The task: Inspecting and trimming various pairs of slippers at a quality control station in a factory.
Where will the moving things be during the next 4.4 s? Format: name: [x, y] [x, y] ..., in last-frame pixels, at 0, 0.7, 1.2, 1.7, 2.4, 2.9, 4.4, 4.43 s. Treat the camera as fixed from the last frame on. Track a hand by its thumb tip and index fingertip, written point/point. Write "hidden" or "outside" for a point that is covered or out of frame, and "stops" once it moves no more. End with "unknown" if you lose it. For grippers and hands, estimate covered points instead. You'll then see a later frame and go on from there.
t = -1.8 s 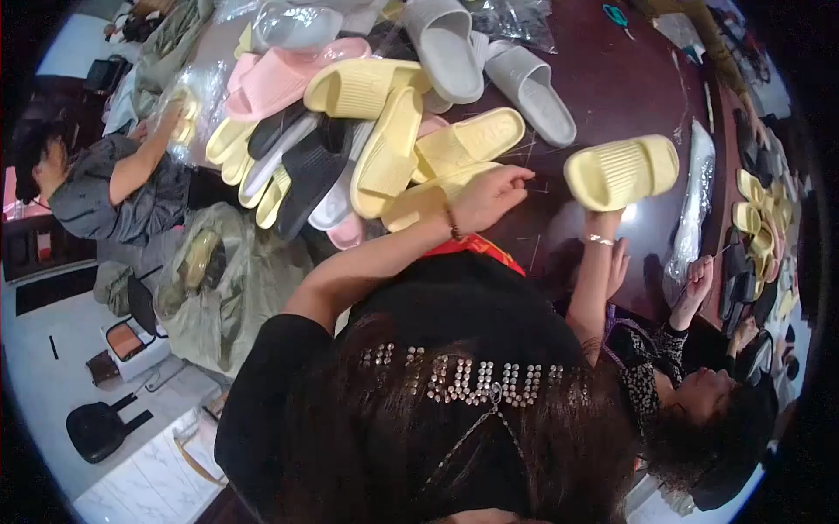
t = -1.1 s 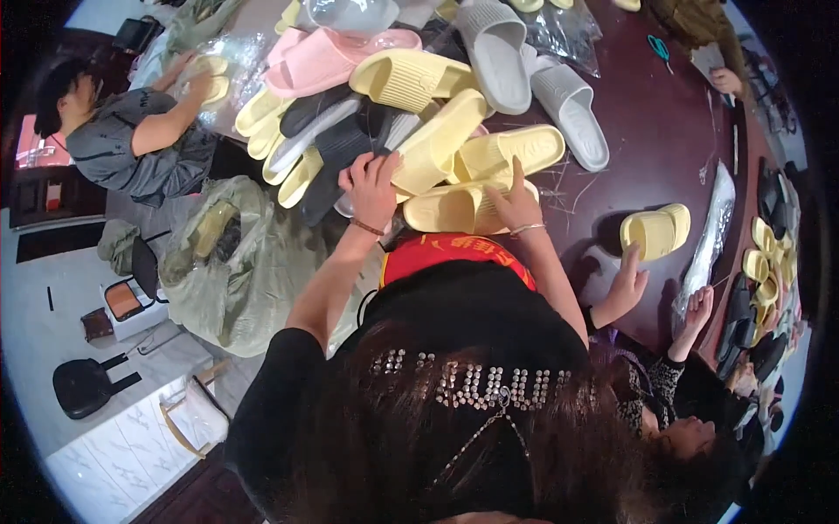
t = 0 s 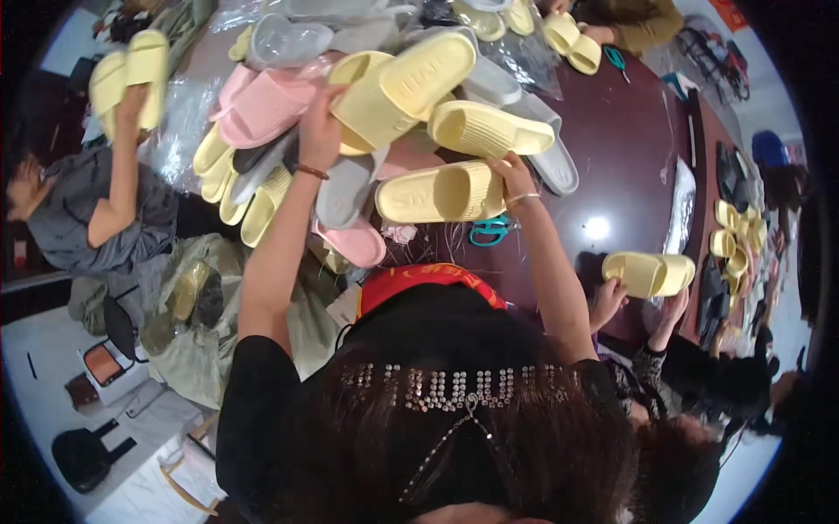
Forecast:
yellow slipper: [440, 193] [514, 199] [540, 195] [573, 177] [572, 167] [563, 153] [549, 200] [549, 200]
yellow slipper: [490, 131] [574, 213] [586, 222] [626, 215] [630, 207] [634, 197] [605, 212] [605, 212]
yellow slipper: [405, 89] [390, 48] [408, 62] stops
yellow slipper: [357, 79] outside outside stops
teal-handled scissors: [494, 231] [494, 231] [494, 231] [492, 220] [538, 231] [565, 210] [482, 244] [482, 244]
left hand: [336, 110]/[344, 89] [321, 19]/[316, 14] [438, 118]/[446, 108] [482, 227]/[499, 214] [544, 234]/[544, 225] [570, 214]/[569, 211] [473, 176]/[489, 184] [472, 178]/[482, 186]
right hand: [488, 159]/[491, 154] [557, 216]/[553, 211] [574, 220]/[558, 212] [608, 214]/[595, 202] [605, 204]/[605, 197] [604, 200]/[608, 193] [472, 220]/[469, 210] [468, 223]/[465, 212]

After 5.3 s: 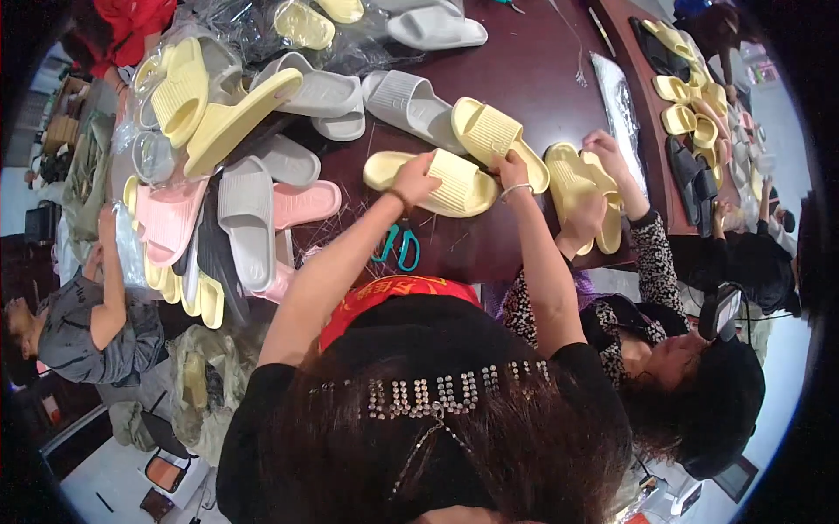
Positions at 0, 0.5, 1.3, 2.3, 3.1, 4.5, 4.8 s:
yellow slipper: [434, 182] [355, 185] [448, 157] [500, 154] [401, 227] [373, 241] [400, 217]
yellow slipper: [498, 143] [432, 220] [412, 118] [432, 129] [440, 183] [422, 166] [432, 144]
left hand: [433, 178]/[436, 160] [364, 186]/[384, 178] [299, 209]/[300, 195] [441, 244]/[442, 229] [359, 197]/[353, 178] [318, 277]/[316, 242] [384, 261]/[365, 224]
right hand: [491, 157]/[493, 158] [441, 241]/[453, 221] [437, 150]/[427, 137] [470, 146]/[451, 135] [435, 203]/[440, 196] [433, 223]/[445, 211] [418, 218]/[435, 192]

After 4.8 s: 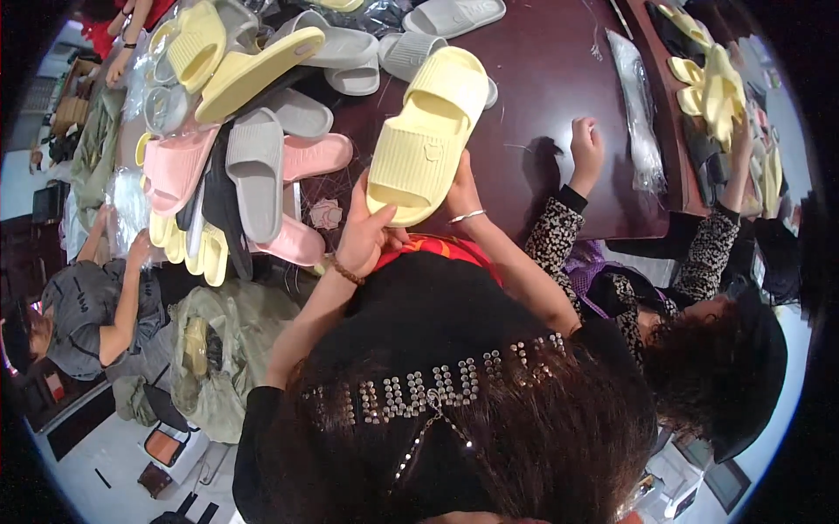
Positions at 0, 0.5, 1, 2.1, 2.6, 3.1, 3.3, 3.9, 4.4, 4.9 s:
yellow slipper: [412, 164] [549, 111] [582, 172] stops
yellow slipper: [447, 92] [582, 98] [612, 160] stops
yellow slipper: [258, 76] [258, 76] [264, 72] [392, 170] [387, 171] [410, 159] [461, 166] [479, 169] [470, 164] [484, 167]
yellow slipper: [197, 46] [197, 46] [197, 46] [197, 46] [311, 144] [405, 117] [482, 145] [512, 147] [524, 137] [540, 145]
teal-handled scissors: [376, 197] [376, 197] [376, 197] [376, 197] [376, 197] [376, 197] [381, 183] [377, 171] [382, 164] [383, 158]
left hand: [394, 208]/[376, 173] [357, 187]/[357, 171] [210, 91]/[192, 89] [350, 203]/[346, 187] [348, 185]/[340, 178] [316, 147]/[305, 128] [393, 200]/[389, 173] [386, 198]/[380, 174] [377, 188]/[380, 166] [374, 172]/[375, 167]
right hand: [431, 171]/[449, 147] [561, 130]/[570, 121] [548, 123]/[554, 111] [421, 170]/[419, 147] [364, 141]/[338, 133] [419, 144]/[426, 117] [481, 151]/[495, 136] [502, 157]/[515, 145] [499, 159]/[512, 145] [512, 163]/[526, 151]

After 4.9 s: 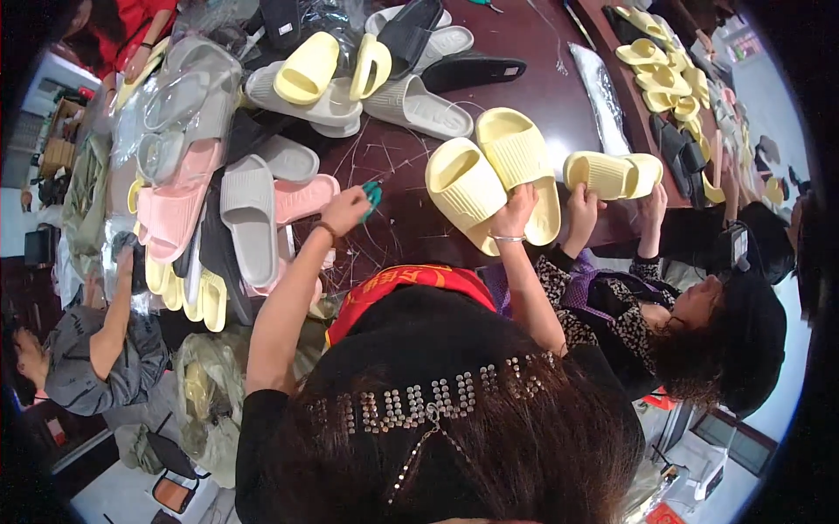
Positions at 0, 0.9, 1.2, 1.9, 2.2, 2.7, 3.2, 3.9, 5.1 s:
yellow slipper: [468, 194] [436, 181] [440, 192] [435, 197] [423, 208] [420, 208] [418, 202] [415, 202] [408, 189]
yellow slipper: [520, 168] [485, 145] [480, 156] [477, 172] [458, 178] [456, 178] [459, 179] [461, 176] [454, 168]
teal-handled scissors: [371, 195] [339, 225] [348, 203] [373, 214] [378, 224] [369, 218] stops
left hand: [364, 210]/[364, 205] [356, 214]/[379, 194] [387, 182]/[410, 168] [376, 208]/[370, 195] [377, 196]/[373, 189] [432, 218]/[433, 208] [440, 214]/[436, 209] [388, 213]/[388, 211] [408, 183]/[396, 144]
right hand: [494, 187]/[506, 174] [472, 177]/[474, 153] [468, 190]/[471, 166] [466, 182]/[466, 174] [452, 196]/[454, 187] [453, 197]/[454, 188] [493, 192]/[491, 186] [489, 172]/[491, 166] [477, 170]/[478, 172]

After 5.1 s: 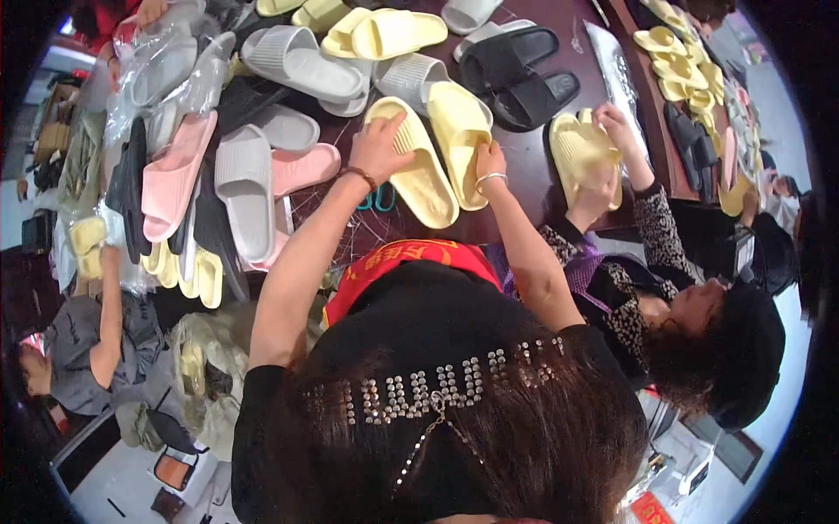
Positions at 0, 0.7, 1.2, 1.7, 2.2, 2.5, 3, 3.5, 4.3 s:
yellow slipper: [412, 161] [373, 180] [412, 172] [429, 168] [509, 131] [511, 126] [526, 115] [536, 115] [534, 117]
yellow slipper: [461, 141] [459, 142] [456, 150] [459, 125] [445, 91] [446, 78] [464, 63] [481, 61] [471, 62]
red-bordered white sticker: hidden hidden hidden hidden [467, 179] [457, 173] [459, 166] [461, 158] [461, 171]
red-bordered white sticker: hidden hidden hidden hidden [409, 145] [402, 139] [407, 120] [424, 111] [410, 119]
left hand: [411, 155]/[401, 114] [341, 151]/[336, 138] [397, 118]/[403, 104] [402, 115]/[411, 98] [431, 195]/[430, 182] [460, 197]/[446, 184] [456, 179]/[445, 171] [460, 176]/[454, 169] [449, 179]/[447, 176]
right hand: [484, 143]/[484, 144] [451, 157]/[461, 136] [438, 169]/[437, 155] [432, 140]/[437, 124] [495, 112]/[468, 103] [488, 105]/[460, 91] [509, 91]/[477, 78] [518, 100]/[484, 77] [509, 93]/[475, 86]

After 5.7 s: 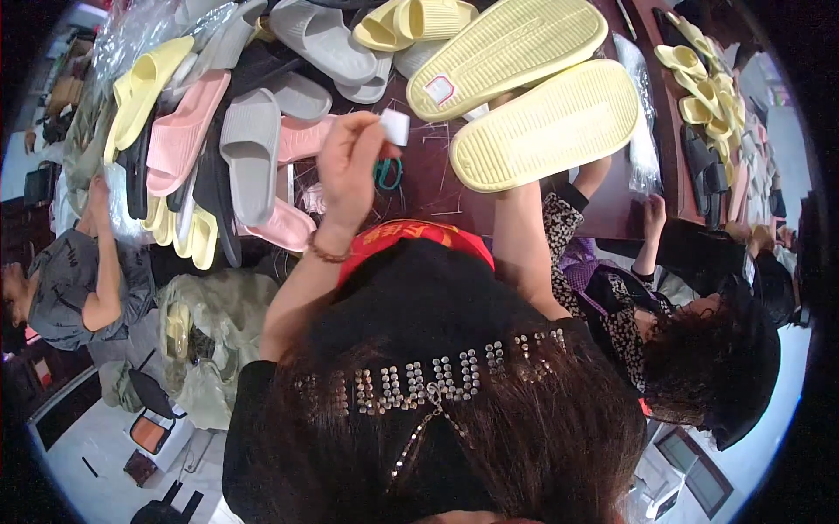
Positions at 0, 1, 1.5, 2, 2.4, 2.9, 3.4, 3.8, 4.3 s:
yellow slipper: [545, 126] [532, 135] [544, 142] [543, 142] [547, 145] stops
yellow slipper: [506, 55] [484, 64] [508, 56] [506, 55] [511, 54] [519, 55] [514, 46] [509, 57] [502, 67]
red-bordered white sticker: [439, 89] [427, 117] [433, 106] [429, 106] [430, 106] [435, 107] [427, 110] [420, 113] [303, 175]
left hand: [372, 130]/[382, 134] [381, 140]/[381, 131] [431, 117]/[415, 110] [430, 112]/[412, 110] [432, 115]/[412, 107] [426, 110]/[417, 108] [434, 115]/[425, 107] [406, 115]/[413, 115] [307, 182]/[308, 180]
right hand: [533, 92]/[504, 73] [521, 87]/[493, 70] [526, 83]/[499, 65] [537, 81]/[506, 56] [548, 85]/[516, 55] [564, 87]/[531, 53] [562, 73]/[533, 38] [540, 78]/[506, 51] [537, 77]/[507, 61]

